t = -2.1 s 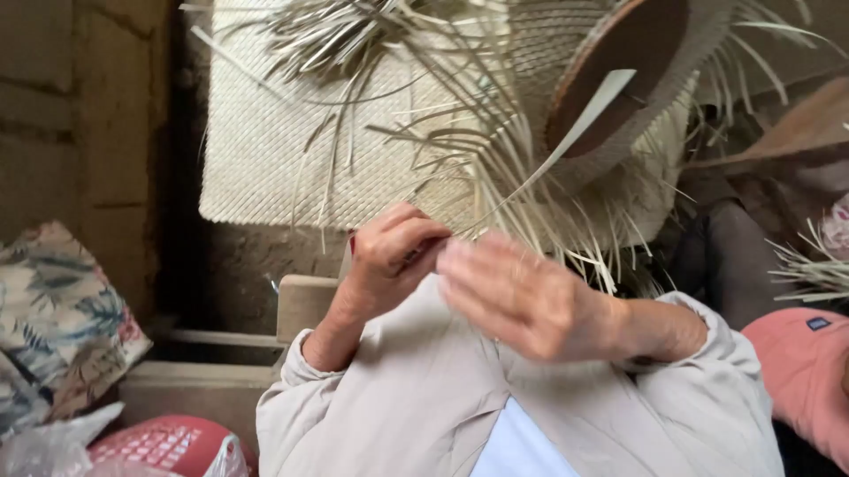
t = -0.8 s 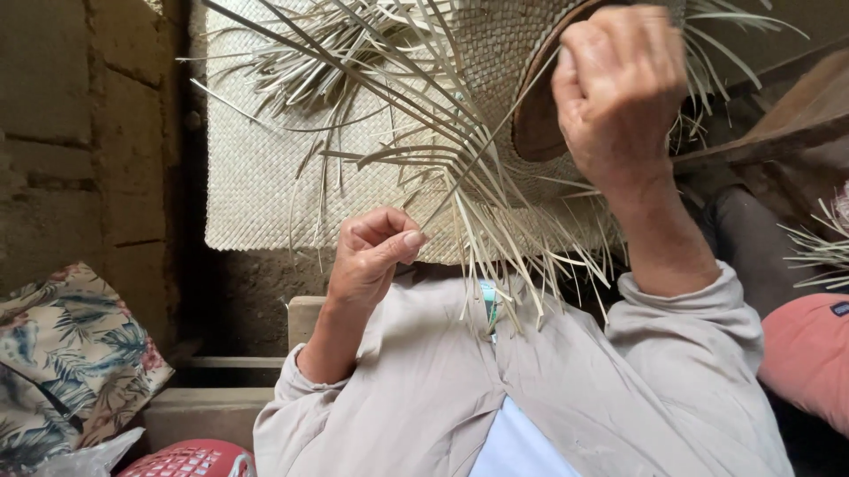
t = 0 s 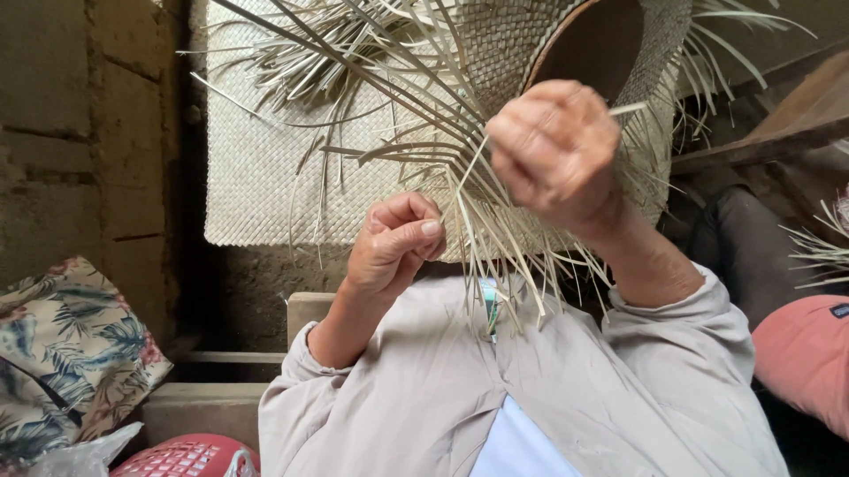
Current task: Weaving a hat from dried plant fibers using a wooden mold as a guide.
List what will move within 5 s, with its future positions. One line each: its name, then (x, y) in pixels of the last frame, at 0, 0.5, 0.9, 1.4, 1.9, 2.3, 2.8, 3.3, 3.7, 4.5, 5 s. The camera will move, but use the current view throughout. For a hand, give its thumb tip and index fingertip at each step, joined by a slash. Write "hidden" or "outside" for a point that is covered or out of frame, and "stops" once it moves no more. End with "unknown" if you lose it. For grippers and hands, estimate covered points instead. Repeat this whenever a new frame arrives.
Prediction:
pale dried fiber strip: (478, 156) (507, 155) (459, 187) (437, 166) (437, 170) (448, 160) (468, 137) (484, 129) (486, 118) (478, 132) hidden
left hand: (437, 227)/(431, 232) (419, 243)/(413, 253) (414, 195)/(417, 195) (390, 170)/(385, 165) (433, 178)/(428, 165) (439, 166)/(441, 154) (444, 159)/(444, 159) (447, 157)/(449, 156) (441, 150)/(444, 151) (444, 151)/(445, 149) (449, 149)/(452, 152)
right hand: (492, 139)/(490, 125) outside/(754, 47) (454, 187)/(443, 187) (470, 161)/(474, 165) (464, 156)/(472, 168) (463, 149)/(475, 160) (532, 60)/(546, 56) (471, 144)/(495, 156) (483, 157)/(513, 154) (477, 163)/(512, 149) (448, 155)/(427, 122)

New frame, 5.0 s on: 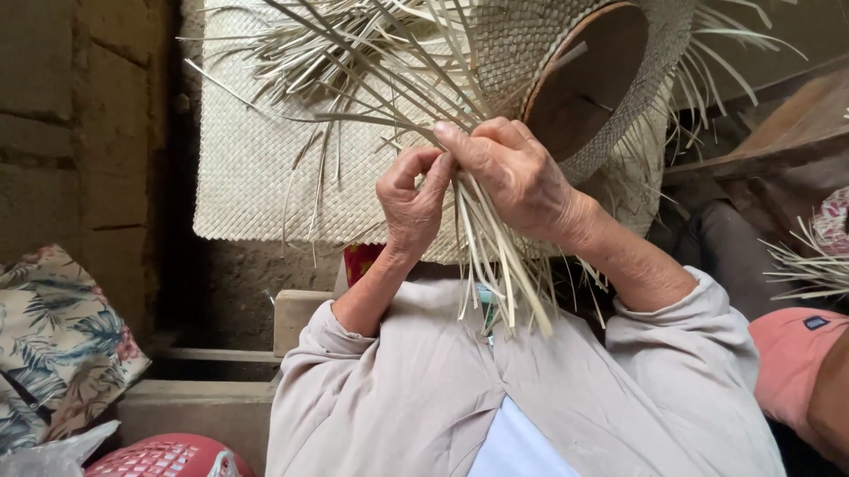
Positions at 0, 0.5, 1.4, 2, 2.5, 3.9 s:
left hand: (455, 152)/(458, 155) (418, 163)/(454, 131) (437, 180)/(438, 186) (419, 168)/(417, 170) (342, 163)/(320, 149) (268, 161)/(271, 158)
right hand: (457, 158)/(439, 124) (459, 180)/(450, 168) (464, 188)/(453, 174) (467, 187)/(454, 174) (471, 204)/(454, 193) (479, 235)/(464, 228)

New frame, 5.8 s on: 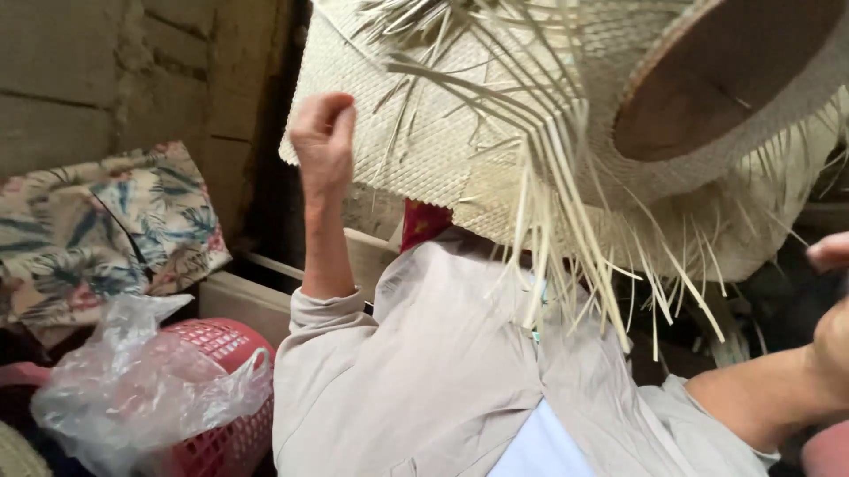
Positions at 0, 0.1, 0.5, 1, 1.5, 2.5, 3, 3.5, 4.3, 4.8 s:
left hand: (351, 104)/(354, 95) (359, 115)/(363, 115) (429, 100)/(418, 105) (384, 93)/(388, 107) (383, 117)/(378, 126) (389, 125)/(375, 108) (462, 103)/(472, 128) (390, 96)/(396, 94) (509, 67)/(488, 79) (503, 77)/(499, 33)

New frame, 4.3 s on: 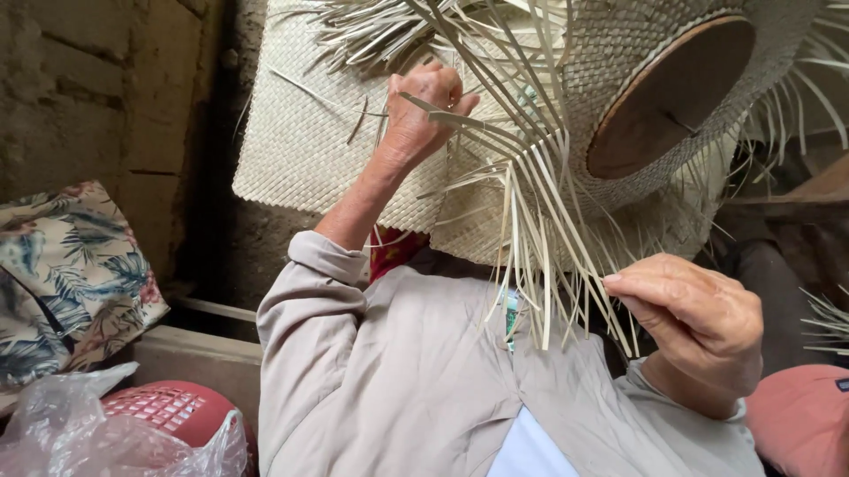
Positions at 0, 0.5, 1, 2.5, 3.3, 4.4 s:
thin curved fiber strip: (348, 109) (348, 109) (334, 154) (225, 236) (622, 216) (632, 154)
wide tapered fiber strip: hidden hidden hidden (188, 335) (627, 270) (625, 217)
left hand: (467, 97)/(449, 109) (460, 106)/(453, 65) (414, 119)/(412, 125) (165, 321)/(206, 211) (391, 99)/(374, 73) (512, 229)/(510, 217)
right hand: (623, 299)/(609, 285) (626, 297)/(616, 282) (616, 313)/(600, 298) (587, 340)/(566, 323) (540, 266)/(537, 266) (532, 203)/(532, 211)

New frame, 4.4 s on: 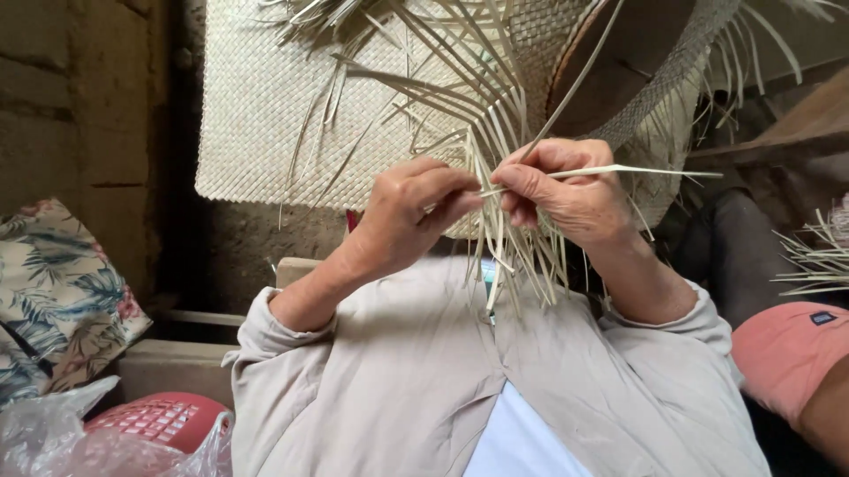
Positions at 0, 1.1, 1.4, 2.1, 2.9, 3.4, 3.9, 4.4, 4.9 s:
thin curved fiber strip: (573, 90) (602, 79) (677, 143) hidden hidden hidden hidden hidden hidden
wide tapered fiber strip: (590, 171) (535, 117) (328, 202) hidden (661, 140) (570, 189) (505, 269) (479, 217) (546, 206)
left hand: (480, 196)/(478, 184) (460, 182)/(460, 175) (335, 201)/(325, 196) unknown
right hand: (498, 168)/(499, 177) (521, 184)/(518, 183) (605, 190)/(589, 196) (705, 199)/(706, 215) (685, 117)/(656, 147) (541, 197)/(539, 175) (518, 295)/(523, 276) (542, 205)/(552, 204) (535, 247)/(551, 237)

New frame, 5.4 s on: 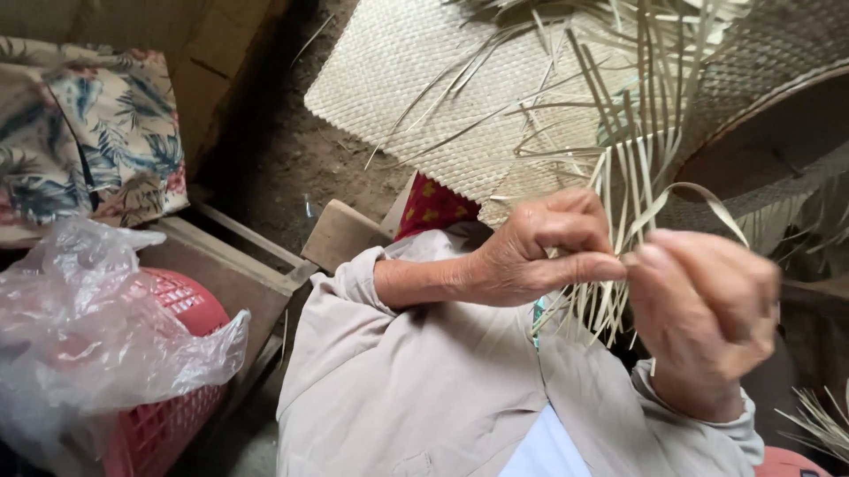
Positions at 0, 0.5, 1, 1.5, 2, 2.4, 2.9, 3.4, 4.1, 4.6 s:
wide tapered fiber strip: (670, 192) (662, 221) (664, 228) (663, 229) (756, 296) (795, 331) (844, 369) hidden hidden hidden
long narrow fiber strip: (422, 93) (422, 93) (422, 93) (422, 93) (422, 93) (421, 77) (382, 27) (382, 40) (750, 202) (711, 193)
left hand: (616, 271)/(607, 267) (627, 268)/(620, 270) (614, 226)/(601, 209) (605, 200)/(607, 209) (535, 161)/(549, 164) (431, 67)/(416, 67) (395, 56)/(404, 61) (396, 96)/(396, 98) (600, 224)/(587, 231) (516, 230)/(484, 239)
right hand: (631, 255)/(654, 248) (620, 267)/(626, 251) (632, 221)/(677, 180) (632, 221)/(628, 194) outside outside (844, 392)/(846, 391) (848, 311)/(827, 310) (711, 181)/(695, 200) (817, 165)/(793, 177)

